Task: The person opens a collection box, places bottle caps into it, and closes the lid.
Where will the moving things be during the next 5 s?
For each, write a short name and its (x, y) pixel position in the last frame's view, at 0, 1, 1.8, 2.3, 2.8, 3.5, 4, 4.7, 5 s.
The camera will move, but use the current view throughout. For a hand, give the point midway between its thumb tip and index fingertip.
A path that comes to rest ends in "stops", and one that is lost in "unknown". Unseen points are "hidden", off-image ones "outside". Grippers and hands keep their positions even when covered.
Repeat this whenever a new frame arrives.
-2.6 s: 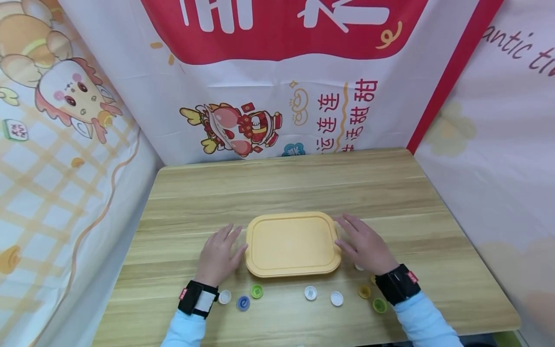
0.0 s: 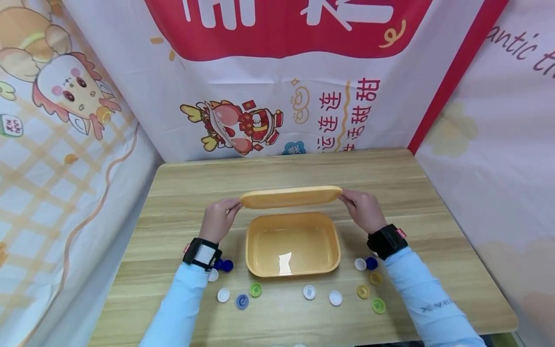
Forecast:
yellow plastic box lid: (290, 197) (287, 184) (288, 197) stops
left hand: (238, 202) (245, 183) (248, 202) (248, 202) (245, 194) (232, 198) (225, 224) (213, 253) (211, 265)
right hand: (333, 194) (321, 179) (320, 194) (322, 197) (321, 189) (330, 188) (340, 214) (343, 243) (345, 243)

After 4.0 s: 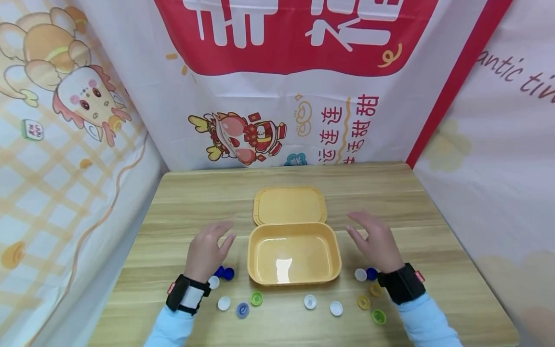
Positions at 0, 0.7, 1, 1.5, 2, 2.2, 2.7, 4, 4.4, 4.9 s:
white bottle cap: (213, 282) (213, 282) (213, 282) (215, 277) (216, 273) (219, 261) (270, 228) hidden hidden (319, 239)
left hand: (230, 230) (217, 258) (215, 270) (214, 274) (215, 271) (220, 260) (270, 229) (317, 239) (316, 239) (303, 228)
right hand: (342, 221) (345, 250) (346, 250) (345, 250) (346, 249) (347, 249) (356, 252) (366, 256) (364, 256) (358, 254)

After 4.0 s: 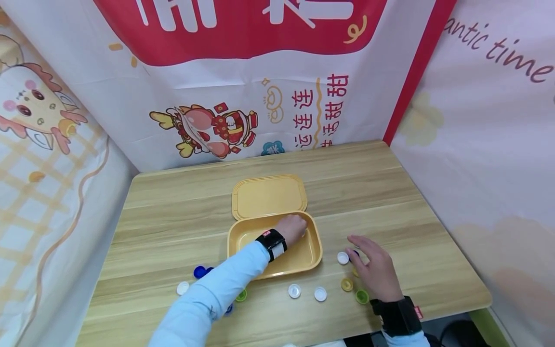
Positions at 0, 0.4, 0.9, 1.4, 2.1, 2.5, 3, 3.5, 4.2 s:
white bottle cap: (183, 288) (183, 288) (183, 288) (183, 288) (183, 288) (182, 284) (183, 283) (181, 256) (269, 222)
left hand: (296, 230) (295, 231) (279, 222) (231, 225) (185, 265) (184, 283) (183, 283) (185, 253) (268, 223)
right hand: (343, 244) (341, 244) (336, 243) (337, 241) (333, 242) (331, 243) (330, 243) (332, 243) (343, 242)

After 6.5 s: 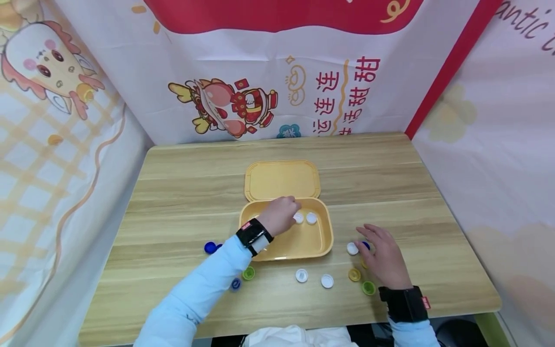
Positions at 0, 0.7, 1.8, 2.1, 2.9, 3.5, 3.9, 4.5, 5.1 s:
dark blue bottle cap: (210, 248) (210, 248) (211, 247) (211, 247) (213, 234) (249, 211) (270, 209) (290, 211) (293, 218)
left hand: (292, 214) (227, 209) (210, 247) (210, 248) (214, 235) (250, 212) (269, 210) (287, 213) (288, 219)

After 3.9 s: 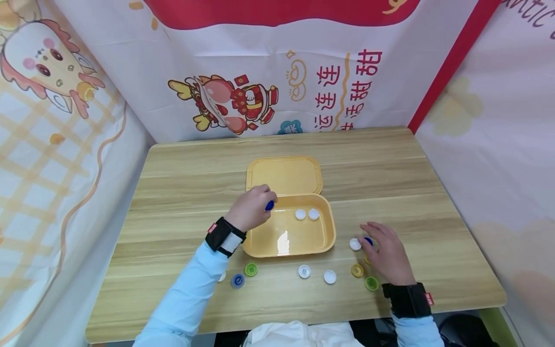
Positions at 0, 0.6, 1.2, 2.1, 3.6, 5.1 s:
dark blue bottle cap: (270, 205) (290, 207) (293, 215) hidden (287, 215) (287, 215)
left hand: (269, 206) (287, 209) (289, 216) (286, 215) (270, 205) (212, 237)

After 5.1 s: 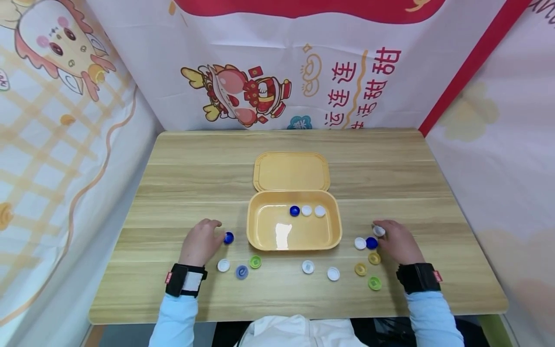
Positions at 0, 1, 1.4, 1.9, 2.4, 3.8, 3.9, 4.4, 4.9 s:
white bottle cap: (379, 230) (379, 230) (381, 218) (348, 198) (301, 199) (276, 215) stops
left hand: (219, 229) (218, 232) (218, 233) (215, 236) (214, 239) (217, 243) stops
right hand: (372, 231) (370, 230) (369, 217) (335, 198) (295, 199) (273, 216) (273, 216) (273, 215) (275, 211)

